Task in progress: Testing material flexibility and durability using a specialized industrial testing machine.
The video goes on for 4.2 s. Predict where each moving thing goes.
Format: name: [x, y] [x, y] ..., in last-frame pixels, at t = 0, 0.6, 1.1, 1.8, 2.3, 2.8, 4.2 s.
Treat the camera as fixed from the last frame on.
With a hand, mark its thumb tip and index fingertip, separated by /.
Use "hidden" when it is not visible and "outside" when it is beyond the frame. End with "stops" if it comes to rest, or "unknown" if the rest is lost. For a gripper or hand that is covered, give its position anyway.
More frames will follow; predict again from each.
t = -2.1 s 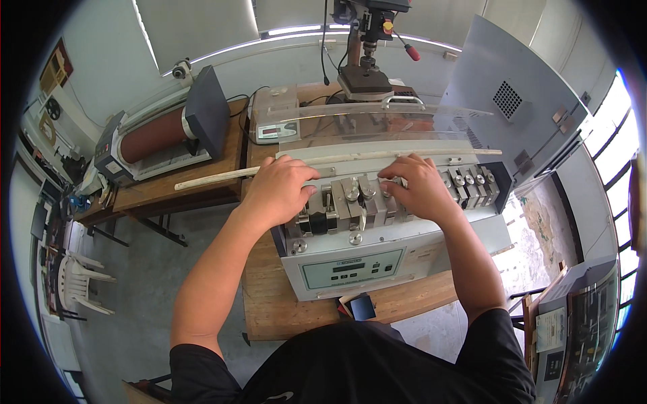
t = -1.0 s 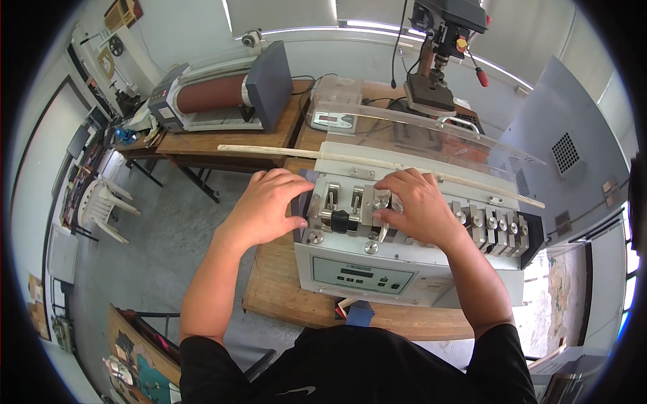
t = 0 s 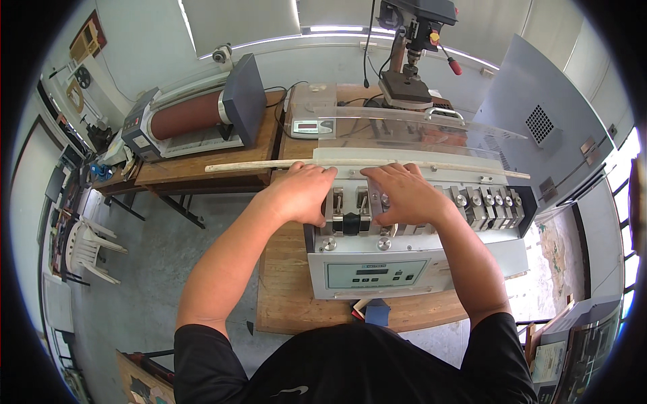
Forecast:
steel clamp block: [363, 209] [366, 203] [368, 201] [365, 205] [365, 209] [367, 205] [384, 226]
left hand: [318, 226]/[330, 172] [337, 228]/[346, 165] [337, 229]/[350, 168] [332, 230]/[350, 174] [330, 232]/[349, 177] [326, 226]/[349, 168] [335, 227]/[353, 162]
right hand: [381, 222]/[366, 173] [369, 225]/[358, 171] [368, 220]/[360, 167] [366, 227]/[357, 172] [366, 233]/[357, 165] [368, 229]/[364, 159] [372, 318]/[369, 305]

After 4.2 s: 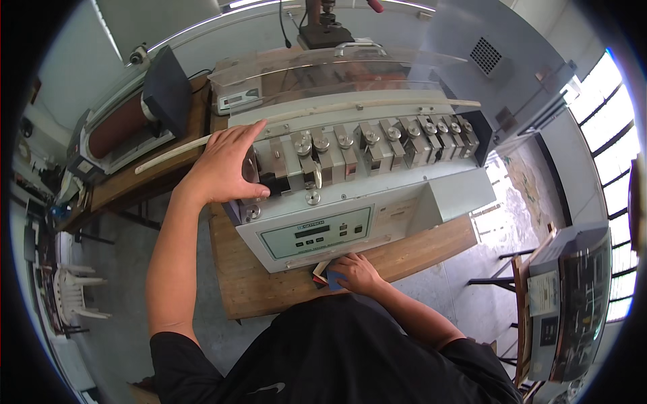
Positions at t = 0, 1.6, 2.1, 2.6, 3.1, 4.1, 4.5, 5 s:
steel clamp block: [251, 172] hidden [248, 185] stops
left hand: [260, 194]/[264, 122] [295, 152]/[305, 142] [291, 154]/[292, 140] [304, 189]/[292, 133] [302, 180]/[296, 130] [265, 139]/[285, 132] [270, 141]/[290, 137] [252, 216]/[253, 211]
right hand: [338, 280]/[332, 268] [313, 151]/[320, 139] [331, 143]/[318, 120] [333, 181]/[304, 124] [330, 175]/[306, 121] [333, 131]/[304, 106] [335, 136]/[310, 112] [330, 202]/[313, 193]

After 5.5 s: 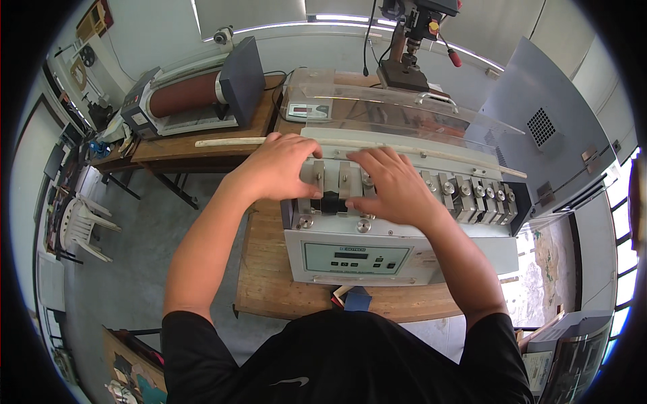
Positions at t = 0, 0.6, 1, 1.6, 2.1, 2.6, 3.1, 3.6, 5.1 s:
knurled silver clamp nut: [305, 223] [305, 223] [305, 223] [308, 195] [311, 171] [324, 168] [320, 170] stops
knurled silver clamp nut: [363, 225] [363, 225] [363, 227] [364, 229] [364, 179] [352, 173] stops
left hand: [316, 189]/[317, 154] [315, 208]/[328, 157] [307, 212]/[318, 155] [313, 231]/[313, 218] [314, 181]/[317, 165] [323, 177]/[332, 167] [315, 180]/[324, 169] [317, 183]/[328, 173] [318, 183]/[330, 171]
right hand: [353, 204]/[352, 160] [346, 208]/[343, 154] [356, 223]/[352, 164] [369, 235]/[366, 224] [365, 187]/[359, 170] [358, 181]/[349, 170] [355, 182]/[349, 171] [345, 184]/[348, 169] [339, 186]/[358, 170]

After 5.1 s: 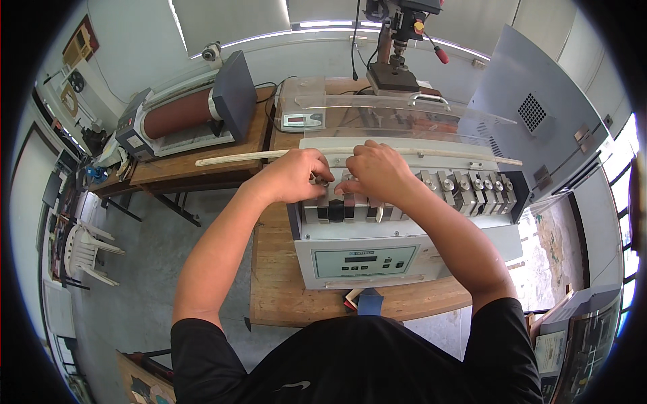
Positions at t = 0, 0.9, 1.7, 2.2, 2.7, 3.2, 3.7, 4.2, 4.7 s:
knurled silver clamp nut: [318, 179] [319, 179] [324, 178] [303, 180] [306, 174] [315, 179] [325, 184] stops
knurled silver clamp nut: [350, 179] [351, 180] [363, 182] [358, 183] [353, 184] stops
left hand: [320, 193]/[331, 180] [326, 191]/[330, 173] [320, 189]/[333, 180] [308, 187]/[308, 179] [306, 182]/[307, 175] [326, 183]/[323, 184] [335, 168]/[328, 174] [338, 173]/[331, 177] [326, 217]/[335, 148]
right hand: [341, 194]/[358, 176] [342, 189]/[350, 172] [348, 188]/[358, 172] [333, 189]/[344, 176] [334, 187]/[342, 176] [352, 173]/[354, 173] [350, 172]/[356, 173] [354, 176]/[358, 172] [351, 217]/[346, 152]

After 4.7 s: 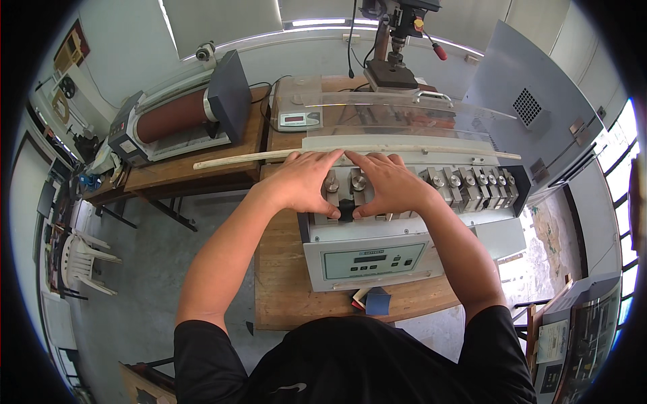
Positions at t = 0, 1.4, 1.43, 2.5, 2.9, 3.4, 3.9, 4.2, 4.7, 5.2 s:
left hand: [334, 217]/[340, 147] [343, 196]/[335, 167] [345, 192]/[334, 171] [340, 208]/[332, 181] [341, 203]/[333, 177] [338, 203]/[328, 183] [325, 221]/[341, 168] [329, 218]/[339, 163] [332, 218]/[336, 161] [342, 191]/[331, 170]
right hand: [359, 216]/[351, 150] [363, 196]/[352, 169] [363, 193]/[352, 174] [356, 202]/[353, 175] [359, 195]/[354, 174] [363, 185]/[355, 179] [363, 190]/[356, 176] [360, 197]/[357, 179] [361, 197]/[357, 179] [366, 187]/[356, 175]

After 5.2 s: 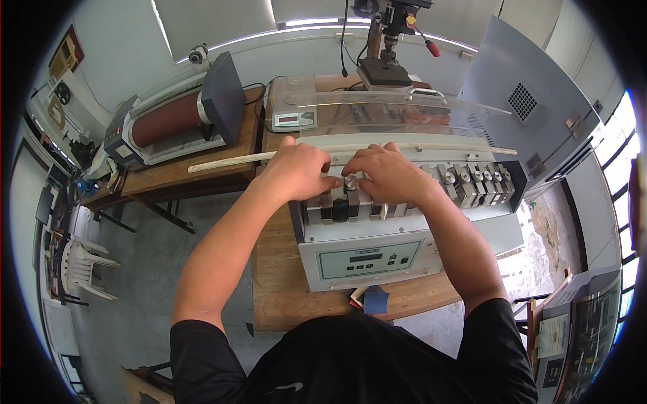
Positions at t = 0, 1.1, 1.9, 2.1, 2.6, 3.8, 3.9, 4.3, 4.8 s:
knurled silver clamp nut: [325, 177] [326, 185] [324, 190] [326, 190] [325, 190] hidden hidden hidden hidden
left hand: [335, 191]/[323, 170] [327, 217]/[329, 149] [324, 217]/[327, 147] [328, 217]/[327, 148] [325, 217]/[329, 148] [324, 217]/[329, 145] [324, 218]/[328, 143] [324, 217]/[326, 150] [323, 215]/[325, 144]
right hand: [359, 186]/[348, 175] [334, 182]/[333, 177] [333, 190]/[325, 190] [327, 188]/[332, 181] [329, 190]/[331, 184] [333, 192]/[337, 186] [332, 193]/[334, 186] [331, 192]/[335, 189] [335, 191]/[343, 186]

